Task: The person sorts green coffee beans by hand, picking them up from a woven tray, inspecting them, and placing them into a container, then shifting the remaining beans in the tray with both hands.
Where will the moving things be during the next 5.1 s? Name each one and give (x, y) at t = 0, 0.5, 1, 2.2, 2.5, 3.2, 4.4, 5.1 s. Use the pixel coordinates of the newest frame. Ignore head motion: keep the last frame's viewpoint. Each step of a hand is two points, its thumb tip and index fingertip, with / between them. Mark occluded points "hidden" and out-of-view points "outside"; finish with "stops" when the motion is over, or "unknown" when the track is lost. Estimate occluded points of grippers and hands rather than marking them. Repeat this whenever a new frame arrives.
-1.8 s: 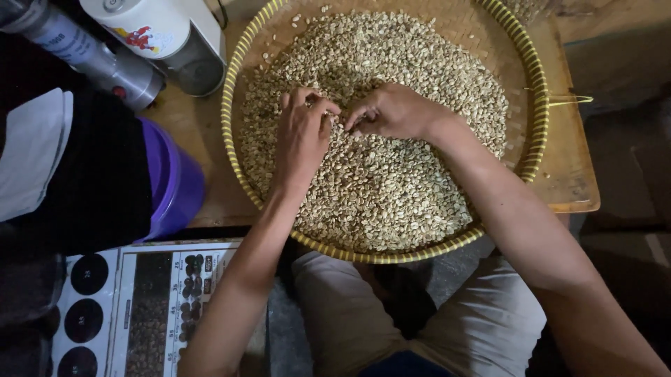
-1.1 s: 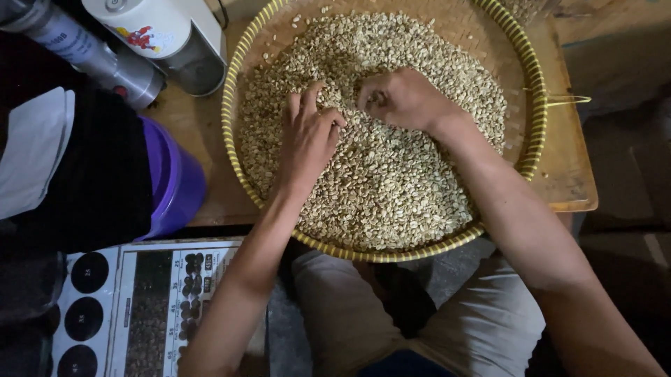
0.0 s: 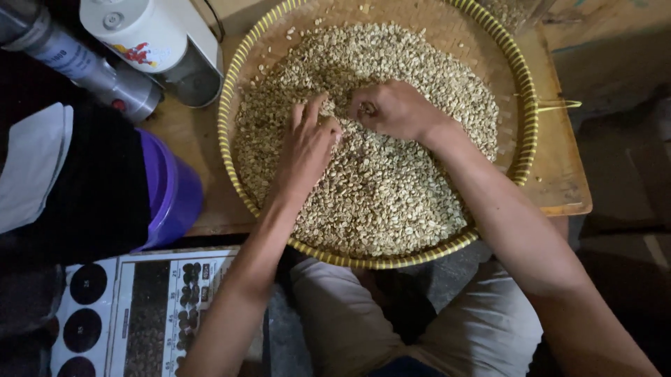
left hand: (332, 134)/(335, 134) (327, 132)/(339, 125) (338, 139)/(343, 128) (338, 137)/(342, 137) (336, 134)/(339, 136) (336, 139)/(340, 136) (333, 139)/(337, 135) (359, 163)/(346, 140)
right hand: (365, 123)/(355, 116) (367, 125)/(354, 118) (360, 117)/(354, 119) (360, 122)/(350, 116) (362, 126)/(350, 114) (362, 126)/(351, 113) (351, 153)/(349, 134) (361, 85)/(365, 109)

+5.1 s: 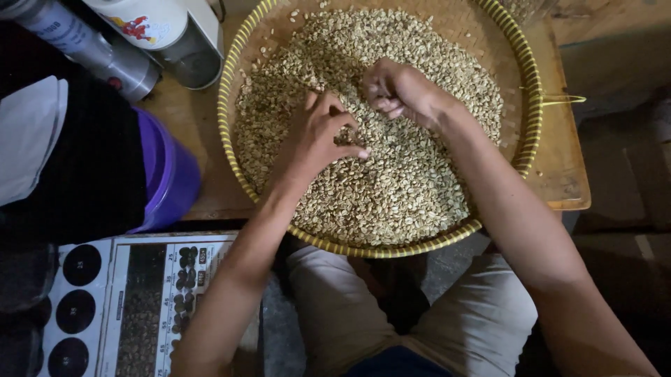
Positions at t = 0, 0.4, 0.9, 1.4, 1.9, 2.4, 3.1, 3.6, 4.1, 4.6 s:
pile of green coffee beans: (369, 128) (371, 129) (372, 129) (372, 130) (373, 128) (371, 128) (372, 128) (384, 130) stops
left hand: (364, 152)/(352, 129) (328, 111)/(327, 105) (329, 118)/(334, 107) (312, 109)/(314, 96) (317, 112)/(316, 115) (323, 102)/(329, 98) (319, 108)/(324, 114) (298, 165)/(294, 159) (355, 135)/(364, 156) (350, 122)/(354, 110)
right hand: (371, 73)/(374, 97) (363, 146)/(366, 131) (361, 128)/(359, 110) (382, 78)/(381, 80) (391, 74)/(386, 72) (361, 103)/(369, 87) (382, 78)/(380, 68) (380, 82)/(384, 69) (378, 87)/(382, 75) (380, 89)/(386, 86)

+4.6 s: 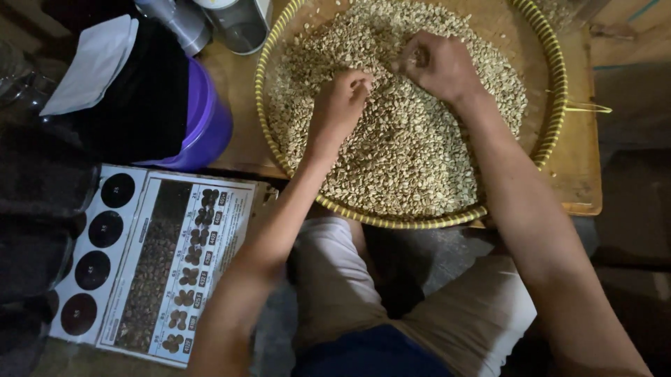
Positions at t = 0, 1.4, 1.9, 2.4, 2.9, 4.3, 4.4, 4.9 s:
pile of green coffee beans: (395, 107) (378, 104) (371, 102) (372, 102) (373, 106) (381, 102) stops
left hand: (366, 89)/(372, 79) (349, 90)/(361, 79) (364, 100)/(372, 95) (360, 101)/(369, 94) (362, 105)/(369, 96) (347, 84)/(361, 70) (356, 87)/(361, 75) (360, 97)/(369, 83)
right hand: (399, 66)/(405, 63) (387, 106)/(392, 100) (388, 94)/(383, 83) (391, 114)/(380, 108) (391, 120)/(380, 114) (391, 97)/(391, 88) (394, 98)/(391, 91) (415, 65)/(409, 59)

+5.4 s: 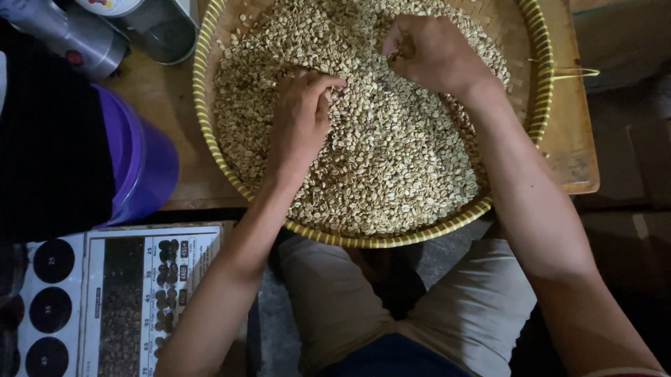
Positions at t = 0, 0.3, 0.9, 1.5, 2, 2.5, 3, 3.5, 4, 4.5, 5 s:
left hand: (319, 100)/(339, 83) (318, 98)/(336, 82) (338, 101)/(335, 82) (354, 95)/(344, 82) (319, 88)/(331, 72) (318, 88)/(324, 74) (321, 92)/(325, 83) (329, 96)/(331, 85) (334, 94)/(333, 87) (343, 83)/(338, 83) (367, 169)/(355, 100)
right hand: (404, 69)/(390, 53) (391, 85)/(372, 72) (370, 100)/(368, 72) (378, 78)/(372, 58) (375, 66)/(371, 53) (363, 80)/(361, 72) (367, 79)/(360, 86) (378, 65)/(371, 71) (379, 68)/(372, 76) (353, 87)/(360, 74) (395, 39)/(389, 67)

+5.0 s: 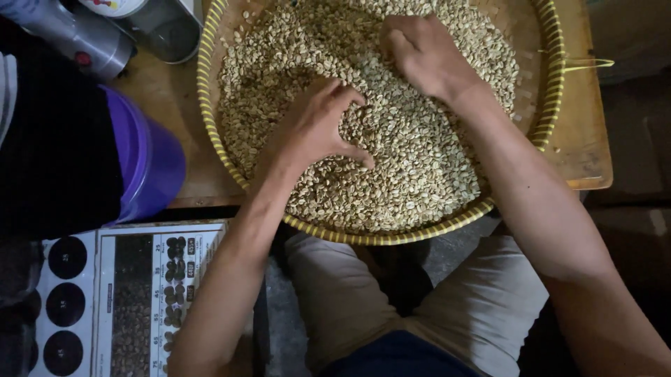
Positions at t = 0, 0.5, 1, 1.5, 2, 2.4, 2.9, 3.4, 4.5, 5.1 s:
left hand: (370, 166)/(357, 97) (326, 86)/(328, 68) (337, 100)/(339, 90) (323, 94)/(328, 81) (316, 93)/(335, 76) (335, 95)/(338, 76) (329, 97)/(338, 74) (327, 93)/(337, 77) (339, 100)/(347, 95) (340, 103)/(343, 94)
right hand: (396, 33)/(391, 61) (379, 28)/(379, 61) (374, 83)/(375, 75) (363, 95)/(346, 91) (381, 72)/(353, 72) (386, 61)/(369, 66) (390, 56)/(371, 56) (380, 78)/(364, 87) (370, 111)/(371, 88) (388, 117)/(376, 111)

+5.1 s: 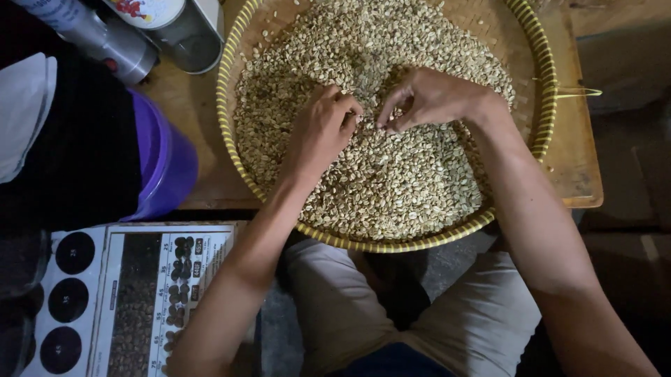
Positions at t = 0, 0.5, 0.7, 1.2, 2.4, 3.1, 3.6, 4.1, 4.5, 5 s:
left hand: (350, 119)/(354, 110) (350, 123)/(354, 111) (362, 132)/(370, 121) (364, 148)/(369, 132) (371, 121)/(359, 109) (382, 155)/(385, 139) (327, 101)/(333, 91) (345, 117)/(356, 112) (325, 109)/(343, 98) (354, 129)/(350, 125)
right hand: (395, 132)/(383, 127) (389, 135)/(385, 131) (390, 128)/(388, 126) (386, 104)/(383, 114) (378, 110)/(394, 141) (394, 78)/(404, 99) (394, 71)/(370, 71) (385, 109)/(378, 102) (376, 115)/(372, 109) (392, 103)/(378, 102)

